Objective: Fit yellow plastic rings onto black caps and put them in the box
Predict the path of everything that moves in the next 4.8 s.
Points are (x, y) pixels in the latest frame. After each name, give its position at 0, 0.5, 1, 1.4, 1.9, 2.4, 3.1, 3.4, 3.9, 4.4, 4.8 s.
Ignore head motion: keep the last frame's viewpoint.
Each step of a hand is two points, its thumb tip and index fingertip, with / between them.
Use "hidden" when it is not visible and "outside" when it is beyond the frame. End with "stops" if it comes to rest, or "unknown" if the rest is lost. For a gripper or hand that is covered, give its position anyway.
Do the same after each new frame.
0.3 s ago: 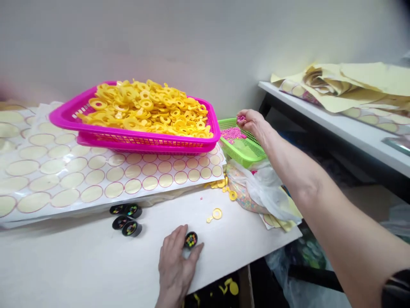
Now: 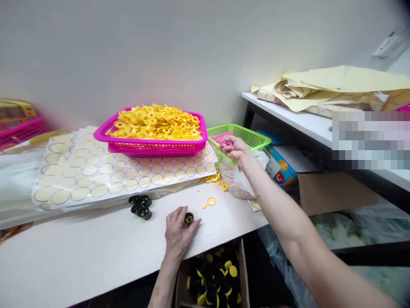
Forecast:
handful of small pink pieces: (226, 145) (243, 192) (233, 201) (228, 209) (224, 212) (229, 210) stops
left hand: (196, 220)/(186, 208) (229, 201)/(231, 194) (219, 195)/(220, 195) (171, 239)/(172, 237) (168, 240)/(172, 241) (169, 239)/(172, 242) (196, 241)/(198, 241) (195, 241)/(198, 242) (194, 241)/(198, 245) (207, 247)/(208, 242) (209, 247)/(208, 252)
right hand: (224, 142)/(229, 140) (234, 187)/(238, 184) (229, 202)/(226, 205) (224, 206)/(223, 207) (224, 202)/(224, 200) (229, 200)/(222, 198) (198, 245)/(190, 251) (199, 242)/(194, 247) (200, 243)/(196, 246) (209, 242)/(211, 244) (209, 250)/(209, 253)

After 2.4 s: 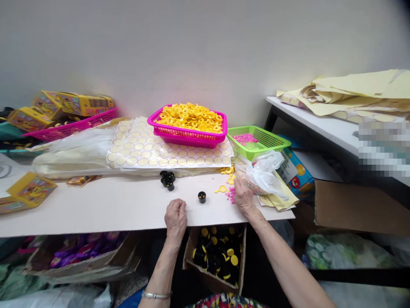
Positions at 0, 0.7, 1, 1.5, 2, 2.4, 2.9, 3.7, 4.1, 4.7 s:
left hand: (184, 203)/(186, 207) (205, 206)/(206, 209) (204, 206)/(206, 209) (203, 207)/(206, 211) (212, 213)/(214, 209) (214, 215)/(213, 218) (212, 215)/(213, 217) (207, 205)/(209, 200) stops
right hand: (238, 188)/(232, 185) (206, 210)/(200, 212) (207, 208)/(203, 210) (208, 210)/(204, 211) (215, 208)/(216, 211) (214, 214)/(214, 218) (213, 216)/(214, 218) (208, 199)/(208, 204) stops

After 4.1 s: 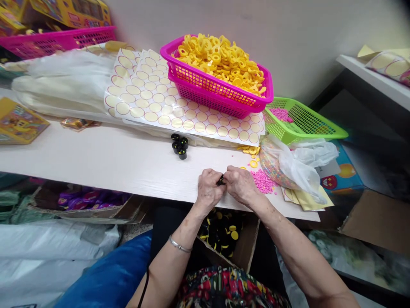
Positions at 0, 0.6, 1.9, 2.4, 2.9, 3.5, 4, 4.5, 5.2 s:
left hand: (223, 184)/(224, 185) (226, 184)/(225, 182) (227, 184)/(224, 175) (227, 183)/(225, 176) (227, 184)/(225, 177) (226, 182)/(226, 179) (225, 183)/(226, 179) (227, 184)/(225, 177) (224, 183)/(220, 178)
right hand: (226, 179)/(225, 183) (230, 184)/(230, 186) (244, 191)/(240, 195) (240, 186)/(240, 189) (243, 187)/(239, 191) (230, 177)/(226, 182) (228, 179)/(225, 183) (246, 169)/(245, 170) (241, 175)/(242, 179)

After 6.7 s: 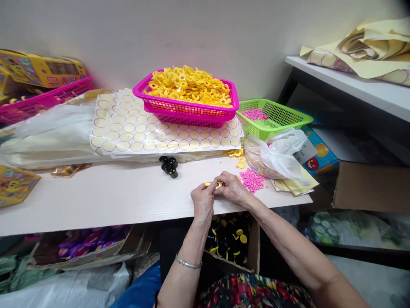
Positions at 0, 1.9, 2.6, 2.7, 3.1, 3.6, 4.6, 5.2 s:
black cap: (215, 188) (232, 205) (272, 256) (272, 254) (283, 270) (290, 284) (240, 252) hidden
yellow plastic ring with tab: (216, 184) (233, 201) (274, 250) (274, 248) (284, 268) (290, 281) (240, 249) hidden
left hand: (218, 180)/(215, 186) (243, 213)/(236, 195) (272, 252)/(272, 239) (277, 258)/(276, 240) (290, 290)/(292, 260) (298, 307)/(297, 270) (210, 214)/(206, 200) (179, 171)/(171, 172)

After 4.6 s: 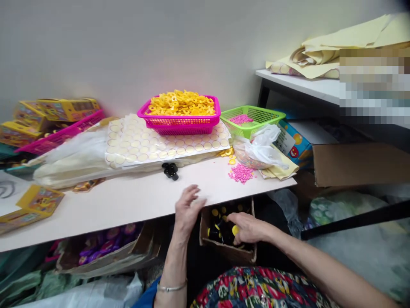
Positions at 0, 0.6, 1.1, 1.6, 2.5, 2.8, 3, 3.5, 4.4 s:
black cap: (174, 176) (171, 174) (206, 181) (216, 185) (217, 184) (217, 184) (217, 184) (216, 183) (215, 181)
yellow plastic ring with tab: (232, 161) (232, 161) (232, 161) (232, 161) hidden hidden hidden hidden (224, 181)
left hand: (204, 199)/(201, 190) (178, 173)/(173, 175) (210, 182)/(205, 179) (219, 187)/(219, 184) (221, 187)/(217, 182) (221, 187)/(217, 182) (221, 188)/(217, 181) (220, 190)/(214, 179) (218, 196)/(216, 189)
right hand: (237, 244)/(229, 226) (237, 212)/(234, 211) (258, 176)/(255, 177) (219, 180)/(218, 184) (227, 166)/(227, 166) (230, 162)/(229, 162) (231, 160)/(229, 159) (231, 159)/(228, 159) (221, 185)/(221, 187)

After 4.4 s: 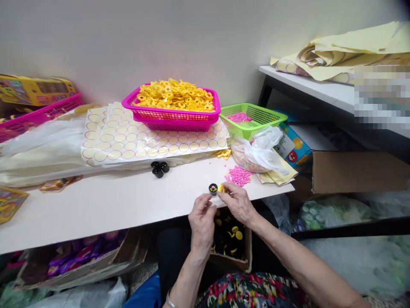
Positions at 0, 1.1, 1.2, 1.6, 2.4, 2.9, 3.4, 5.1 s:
black cap: (213, 188) (214, 192) (213, 191) (214, 192) (214, 195) (236, 223) (233, 223) hidden
yellow plastic ring with tab: (222, 188) (214, 188) (214, 187) (214, 187) (215, 191) (237, 220) (234, 220) hidden
left hand: (215, 205)/(213, 196) (213, 183)/(213, 183) (212, 181)/(213, 184) (213, 182)/(214, 185) (224, 199)/(219, 190) (242, 225)/(244, 220) (236, 226)/(241, 218) unknown
right hand: (219, 193)/(219, 195) (213, 182)/(210, 186) (213, 182)/(210, 187) (212, 181)/(212, 187) (223, 201)/(218, 193) (239, 232)/(223, 210) (234, 227)/(225, 215) (247, 186)/(244, 188)

